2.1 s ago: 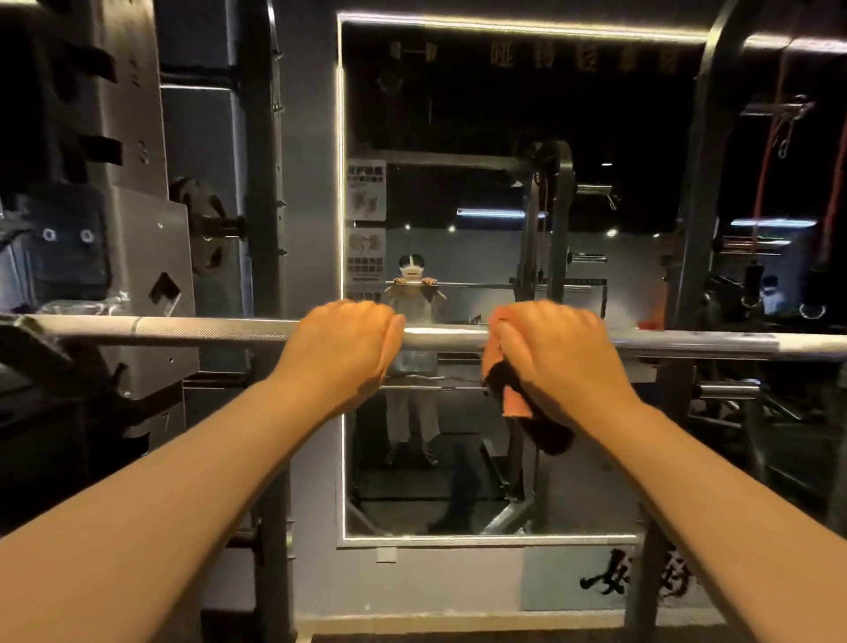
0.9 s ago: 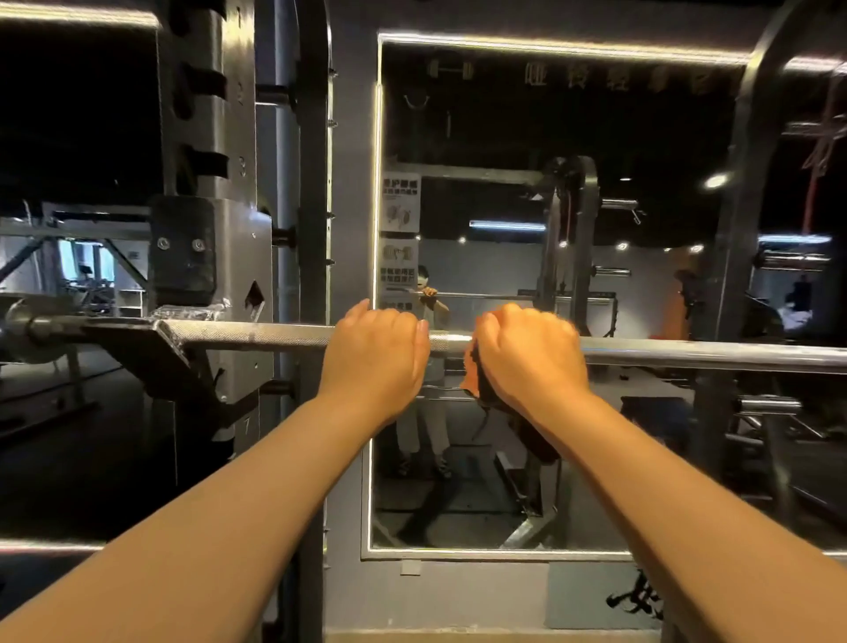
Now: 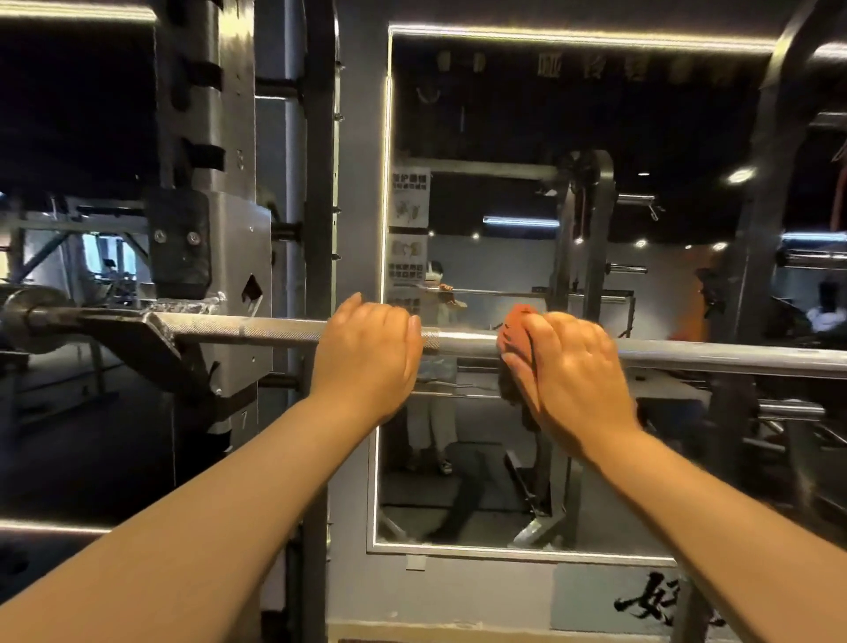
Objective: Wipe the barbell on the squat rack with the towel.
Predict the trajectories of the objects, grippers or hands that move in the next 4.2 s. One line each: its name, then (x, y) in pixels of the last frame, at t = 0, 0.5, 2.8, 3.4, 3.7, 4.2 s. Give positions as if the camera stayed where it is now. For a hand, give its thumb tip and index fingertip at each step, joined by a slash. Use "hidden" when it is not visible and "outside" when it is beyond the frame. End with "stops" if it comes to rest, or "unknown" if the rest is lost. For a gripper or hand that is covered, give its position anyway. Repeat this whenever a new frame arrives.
reddish-orange towel: (517, 347) (518, 365) (260, 344) (256, 338) (264, 341) (263, 344)
left hand: (411, 318)/(400, 342) (411, 322)/(403, 339) (273, 339)/(194, 336) (297, 317)/(236, 322) (311, 315)/(249, 308) (286, 318)/(256, 335)
right hand: (516, 355)/(534, 319) (514, 339)/(520, 327) (346, 322)/(324, 321) (346, 325)/(316, 320) (345, 327)/(311, 321) (338, 330)/(305, 316)

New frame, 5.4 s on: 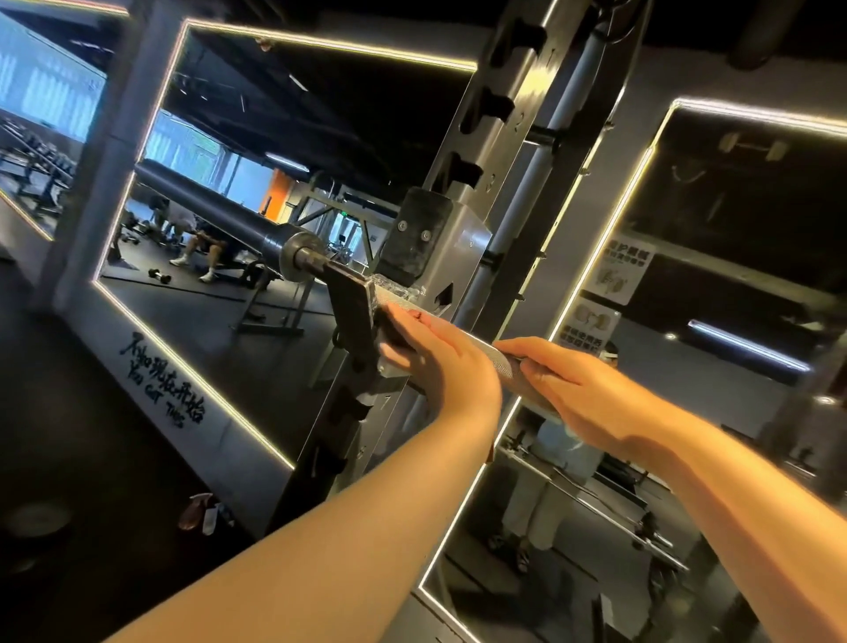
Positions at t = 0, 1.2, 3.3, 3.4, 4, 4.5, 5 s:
reddish-orange towel: (413, 322) (435, 335) (568, 437) (566, 424) (587, 507) (574, 524) (583, 522)
left hand: (416, 327)/(393, 316) (441, 353)/(414, 349) (622, 442)/(551, 412) (607, 428)/(540, 402) (701, 467)/(653, 388) (675, 426)/(654, 413) (666, 425)/(648, 437)
right hand: (523, 367)/(494, 346) (521, 365)/(490, 349) (662, 428)/(626, 413) (656, 427)/(617, 414) (656, 417)/(625, 405) (732, 440)/(695, 421) (804, 476)/(763, 452)

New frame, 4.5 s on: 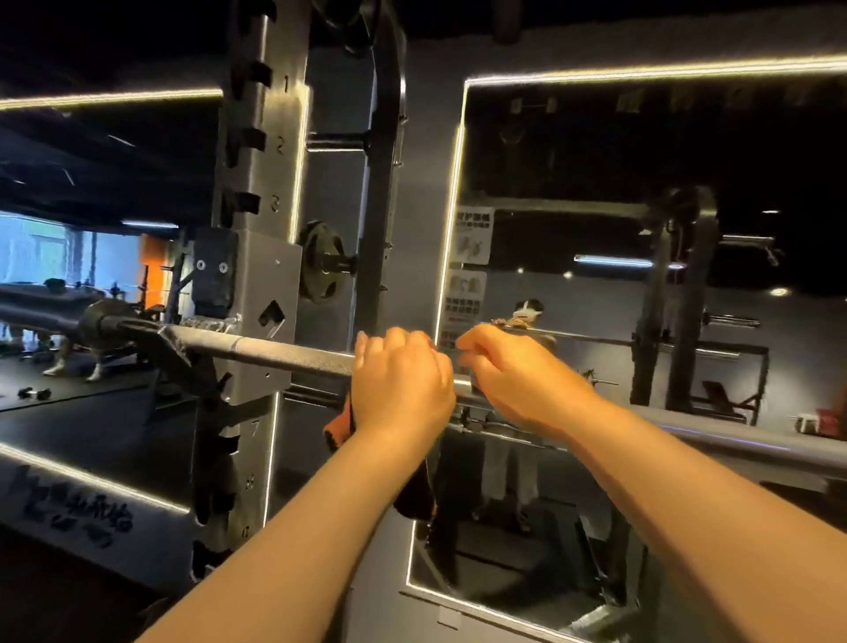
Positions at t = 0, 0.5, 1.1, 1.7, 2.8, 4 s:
reddish-orange towel: (384, 457) (390, 453) (457, 472) (830, 515) hidden hidden
left hand: (433, 353)/(429, 349) (430, 355)/(428, 368) (492, 351)/(482, 370) (820, 401)/outside unknown
right hand: (467, 349)/(452, 344) (501, 356)/(489, 349) (577, 387)/(558, 369) (784, 509)/(781, 451) unknown

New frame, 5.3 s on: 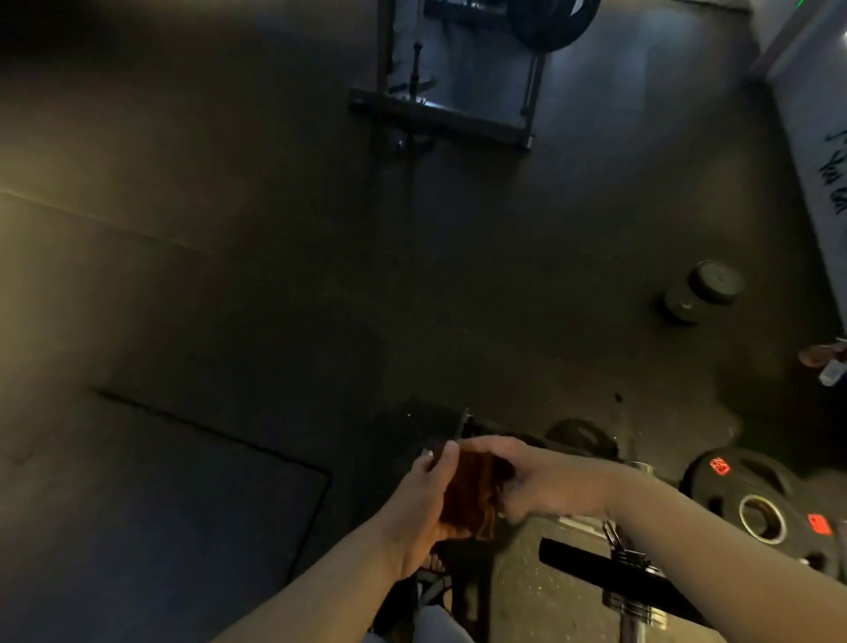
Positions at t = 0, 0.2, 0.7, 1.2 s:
reddish-orange towel: (471, 491) (479, 483) (491, 443) (477, 456)
left hand: (459, 447)/(466, 455) (465, 448)/(474, 460) (480, 451)/(474, 448) (448, 471)/(449, 468)
right hand: (495, 516)/(452, 445) (482, 470)/(471, 453) (498, 395)/(509, 393) (474, 425)/(472, 418)

